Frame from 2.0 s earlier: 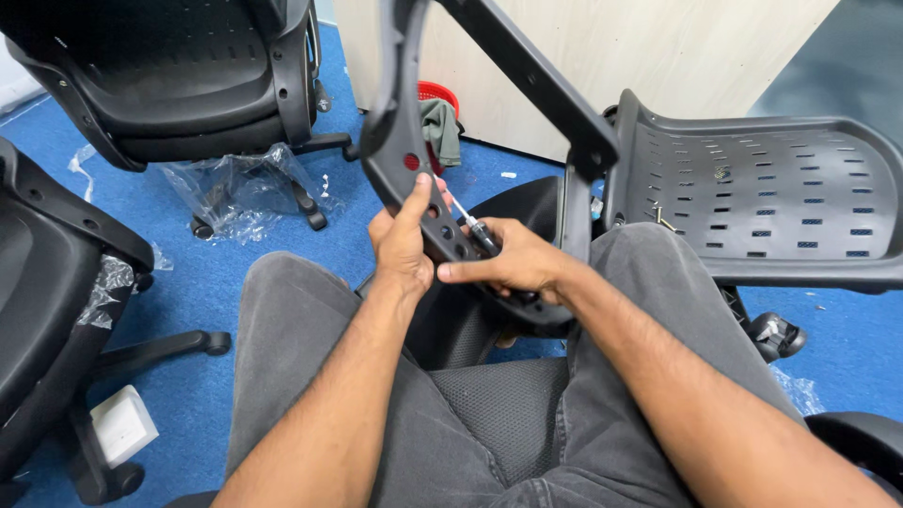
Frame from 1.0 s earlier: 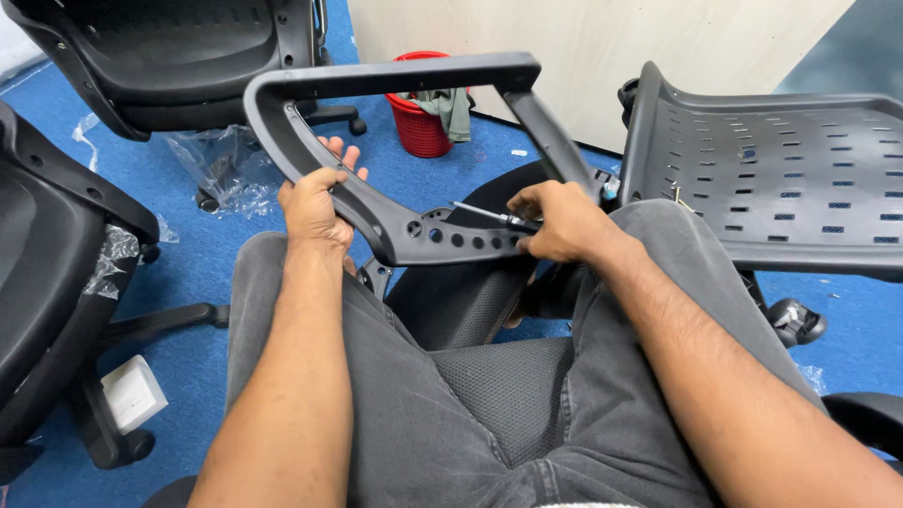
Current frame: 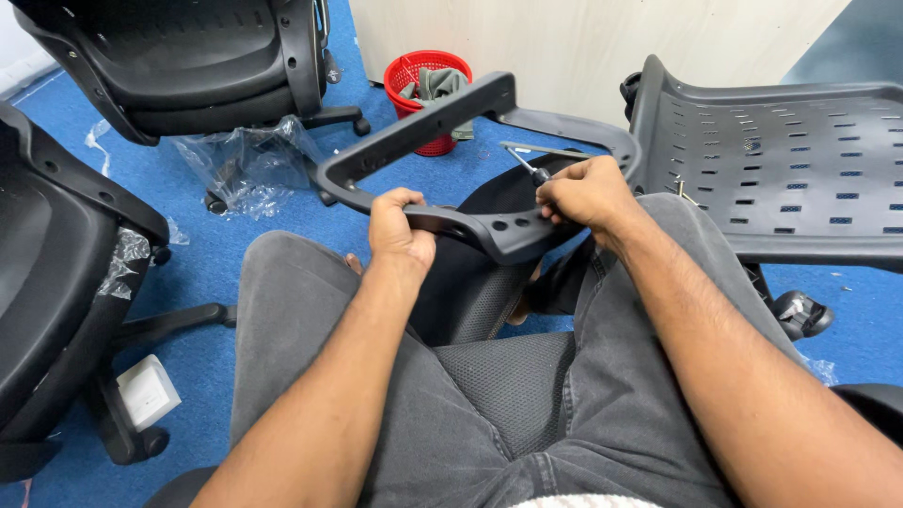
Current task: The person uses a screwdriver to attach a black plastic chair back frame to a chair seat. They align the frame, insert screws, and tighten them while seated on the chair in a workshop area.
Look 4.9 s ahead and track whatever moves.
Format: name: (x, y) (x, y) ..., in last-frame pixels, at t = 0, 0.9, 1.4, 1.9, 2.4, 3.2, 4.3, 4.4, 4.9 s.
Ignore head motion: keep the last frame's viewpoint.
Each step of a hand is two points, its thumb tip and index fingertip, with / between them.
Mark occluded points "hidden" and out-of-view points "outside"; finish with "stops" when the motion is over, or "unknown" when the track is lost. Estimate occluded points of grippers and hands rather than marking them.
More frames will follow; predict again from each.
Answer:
black plastic chair armrest frame: (494, 233) (487, 244) (478, 250) (481, 254) (435, 243) (456, 252) (401, 232) (403, 227) (446, 254)
black-handled screwdriver: (536, 174) (504, 192) (488, 210) (475, 141) (401, 157) (356, 158) (346, 154) (360, 155) (348, 146)
left hand: (415, 191)/(406, 194) (402, 182)/(396, 188) (373, 186)/(363, 169) (369, 195)/(366, 171) (373, 207)/(361, 166) (371, 197)/(362, 163) (372, 195)/(363, 157) (374, 191)/(367, 157) (375, 201)/(364, 155)
right hand: (541, 194)/(541, 196) (517, 213)/(516, 211) (506, 210)/(506, 198) (481, 125)/(504, 102) (399, 156)/(421, 119) (355, 118)/(424, 150) (353, 166)/(351, 111) (355, 166)/(387, 122) (354, 163)/(342, 114)

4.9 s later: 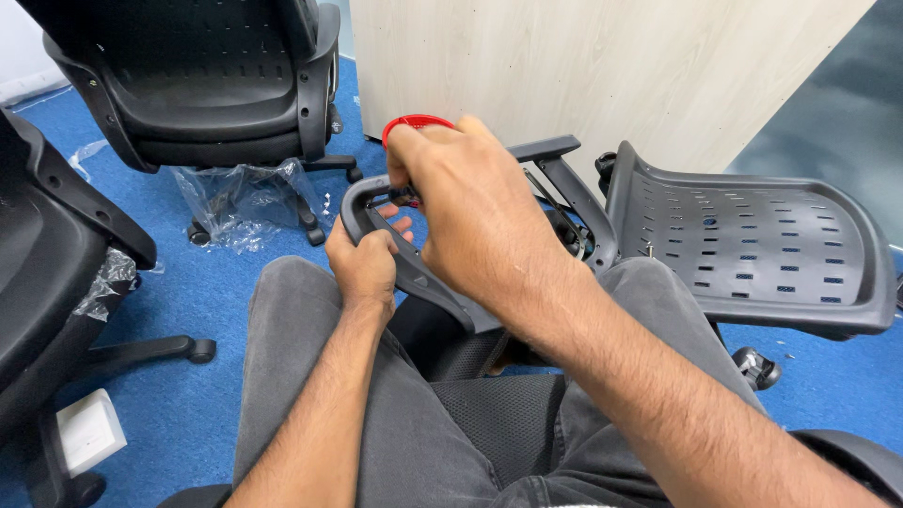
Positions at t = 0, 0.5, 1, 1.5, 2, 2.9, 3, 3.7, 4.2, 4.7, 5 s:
black plastic chair armrest frame: (449, 301) (451, 300) (452, 302) (460, 304) (463, 303) (480, 160) (453, 308) (463, 304) (457, 306) stops
black-handled screwdriver: (399, 198) (411, 201) (413, 186) (408, 187) (425, 192) (393, 215) (376, 212) (411, 200) stops
left hand: (388, 246)/(382, 205) (386, 244)/(368, 211) (385, 244)/(373, 208) (384, 245)/(383, 211) (382, 245)/(383, 215) (371, 223)/(375, 214) (380, 238)/(378, 215) stops
right hand: (399, 212)/(401, 171) (411, 213)/(416, 147) (415, 194)/(414, 134) (396, 187)/(397, 132) (403, 194)/(433, 142) (371, 227)/(416, 183) (381, 202)/(427, 189) (415, 178)/(439, 171) (410, 168)/(444, 184) (410, 182)/(439, 173) (418, 176)/(439, 179)

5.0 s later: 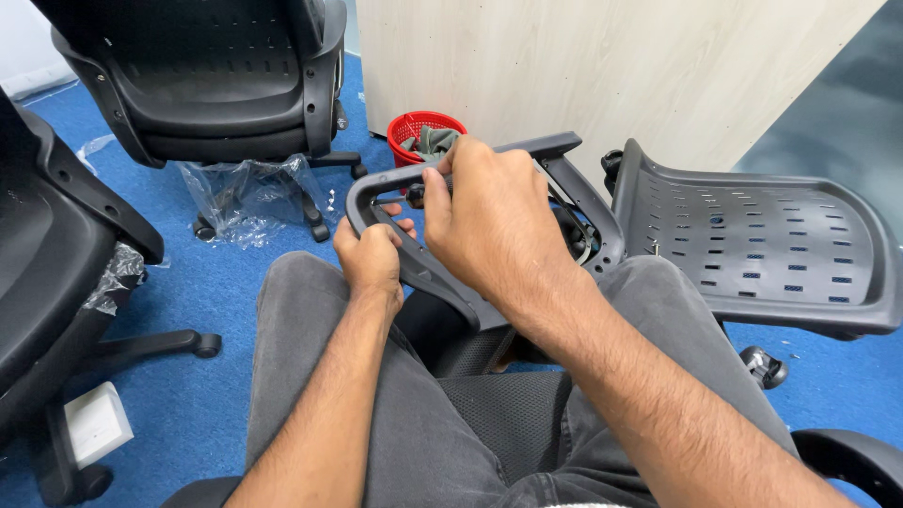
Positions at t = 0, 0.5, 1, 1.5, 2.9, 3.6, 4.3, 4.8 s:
black-handled screwdriver: (415, 195) (403, 195) (415, 201) (424, 184) (407, 208) (445, 207) (430, 213) (439, 208)
left hand: (391, 240)/(393, 208) (393, 237)/(391, 209) (391, 240)/(392, 211) (390, 240)/(390, 211) (386, 242)/(385, 215) (382, 233)/(381, 214) (381, 221)/(389, 215) (381, 219)/(388, 213)
right hand: (428, 173)/(449, 176) (411, 170)/(437, 155) (434, 191)/(457, 145) (427, 187)/(438, 109) (411, 189)/(443, 164) (449, 206)/(459, 186) (436, 214)/(446, 196) (449, 206)/(457, 196)

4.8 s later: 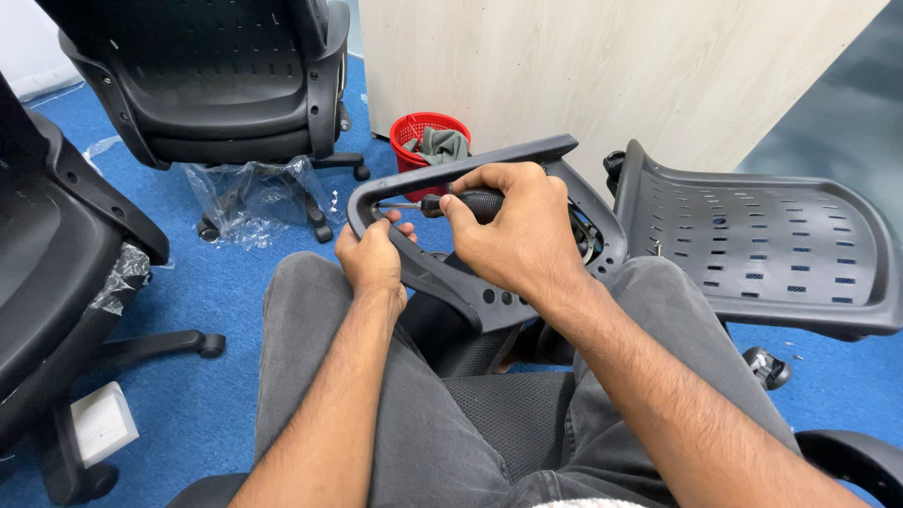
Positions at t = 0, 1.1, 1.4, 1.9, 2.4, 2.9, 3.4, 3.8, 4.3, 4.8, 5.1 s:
black plastic chair armrest frame: (473, 298) (508, 155) (523, 155) (461, 305) (458, 300) (470, 298) (463, 302) (474, 296) (509, 298) (508, 295) (516, 298)
black-handled screwdriver: (443, 206) (395, 210) (410, 186) (412, 195) (413, 203) (424, 203) (433, 220) (476, 244) (396, 201) (364, 224) (364, 230)
left hand: (384, 217)/(392, 212) (384, 218)/(387, 209) (390, 217)/(391, 210) (386, 221)/(382, 203) (386, 219)/(390, 212) (386, 221)/(391, 211) (384, 220)/(390, 210) (382, 221)/(387, 208) (343, 210)/(371, 203) (334, 213)/(383, 213) (324, 218)/(378, 213)
right hand: (452, 204)/(461, 194) (415, 193)/(443, 182) (402, 194)/(407, 134) (422, 199)/(428, 158) (424, 181)/(453, 163) (438, 189)/(474, 184) (452, 248)/(469, 227) (483, 272)/(497, 286) (379, 220)/(390, 222) (374, 230)/(380, 222) (376, 240)/(383, 226)

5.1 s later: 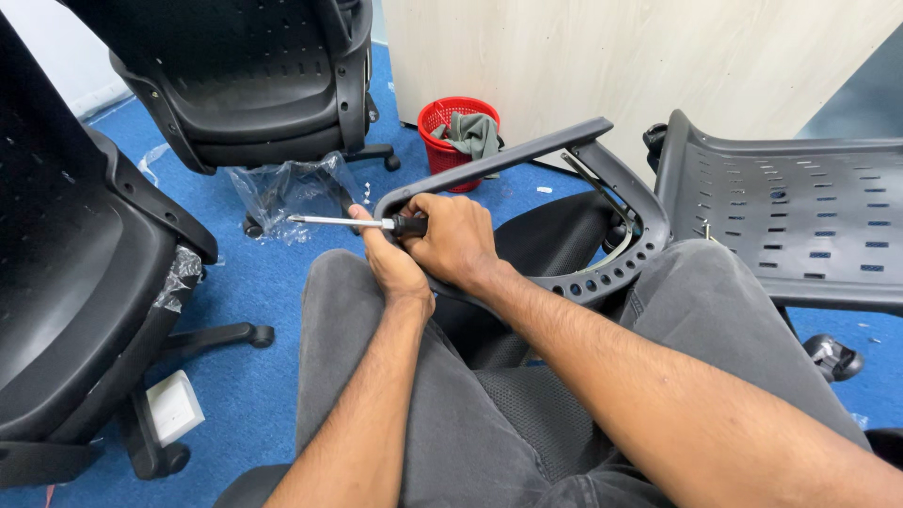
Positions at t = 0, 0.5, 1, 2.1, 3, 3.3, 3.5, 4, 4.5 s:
black plastic chair armrest frame: (547, 288) (539, 289) (516, 289) (527, 271) (496, 289) (497, 292) (498, 289) stops
black-handled screwdriver: (389, 223) (407, 231) (636, 215) (726, 252) (649, 263) (647, 270) (647, 267) (644, 268) (643, 261)
left hand: (350, 213)/(404, 205) (346, 200)/(398, 206) (383, 175)/(403, 203) (399, 161)/(420, 188) (350, 184)/(380, 206) (354, 185)/(384, 206) (353, 184)/(381, 205) (352, 185)/(381, 204) (345, 186)/(376, 203)
right hand: (402, 233)/(409, 219) (412, 238)/(424, 226) (613, 216)/(612, 230) (692, 242)/(699, 251) (610, 240)/(625, 266) (611, 245)/(622, 263) (610, 242)/(621, 261) (609, 242)/(612, 258) (615, 236)/(620, 251)

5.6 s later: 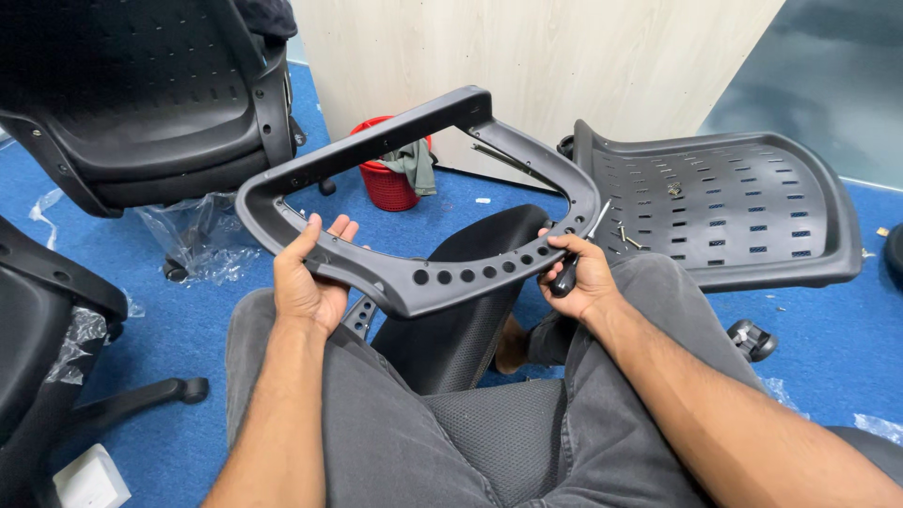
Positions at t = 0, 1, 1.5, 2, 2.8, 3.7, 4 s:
black plastic chair armrest frame: (419, 285) (414, 259) (369, 267) (363, 282) (352, 229) (358, 266) (355, 264)
black-handled screwdriver: (580, 250) (557, 273) (559, 255) (573, 220) (576, 226) (561, 220) (561, 221)
left hand: (314, 216)/(322, 215) (383, 232)/(369, 219) (309, 226)/(309, 220) (298, 220)/(313, 218) (279, 217)/(330, 175) (358, 235)/(353, 222) (356, 232)/(350, 214)
right hand: (552, 237)/(546, 233) (533, 246)/(531, 240) (555, 214)/(534, 241) (539, 244)/(522, 247) (546, 244)/(526, 232) (527, 236)/(514, 242) (527, 239)/(513, 242)

